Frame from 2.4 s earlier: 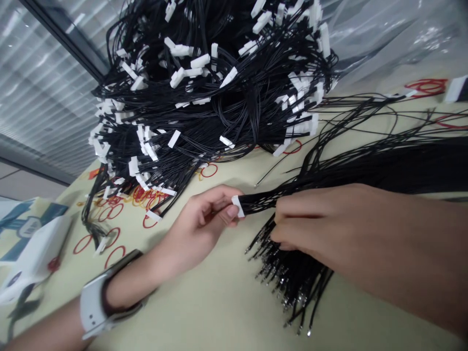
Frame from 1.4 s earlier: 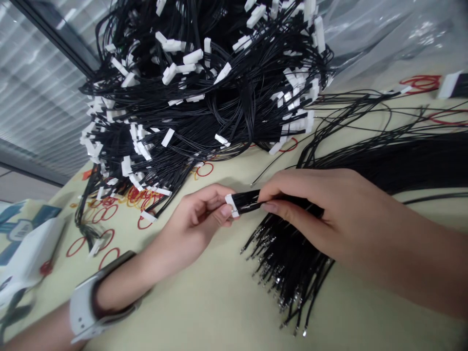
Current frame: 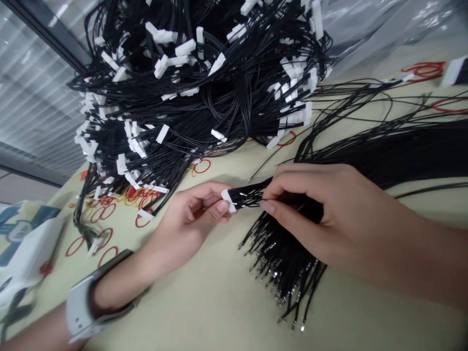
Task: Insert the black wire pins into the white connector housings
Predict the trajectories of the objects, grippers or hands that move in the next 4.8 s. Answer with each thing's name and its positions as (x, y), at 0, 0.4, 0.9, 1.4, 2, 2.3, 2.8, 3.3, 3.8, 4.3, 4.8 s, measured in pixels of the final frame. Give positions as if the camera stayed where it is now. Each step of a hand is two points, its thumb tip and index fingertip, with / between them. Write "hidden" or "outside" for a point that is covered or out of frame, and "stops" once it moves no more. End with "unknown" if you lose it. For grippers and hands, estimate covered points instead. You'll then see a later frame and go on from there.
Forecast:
white connector with black wires: (238, 199) (238, 198) (240, 202) (242, 207) (243, 209) (244, 209) (245, 213) (247, 221) (245, 207) stops
left hand: (233, 204)/(238, 203) (232, 201)/(240, 201) (233, 207)/(242, 206) (237, 211)/(247, 206) (239, 215)/(250, 209) (239, 214)/(250, 207) (243, 220)/(250, 218) (242, 225)/(249, 225) (241, 211)/(245, 210) stops
right hand: (274, 200)/(275, 214) (275, 199)/(272, 213) (272, 200)/(269, 214) (270, 209)/(269, 222) (265, 209)/(266, 222) (266, 210)/(265, 223) (268, 215)/(266, 228) (274, 226)/(275, 241) (281, 203)/(253, 206) (291, 209)/(264, 217) (286, 211)/(264, 220)

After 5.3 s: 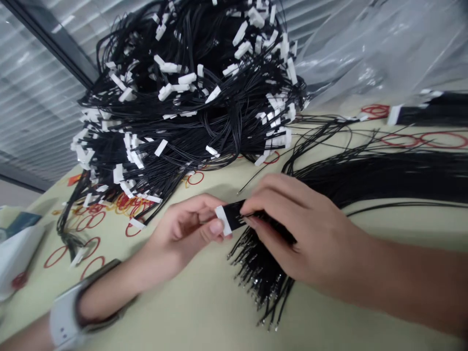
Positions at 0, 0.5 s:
white connector with black wires: (233, 216) (259, 144)
left hand: (226, 217)/(232, 218) (255, 156)/(258, 161)
right hand: (261, 220)/(245, 214) (254, 172)/(257, 179)

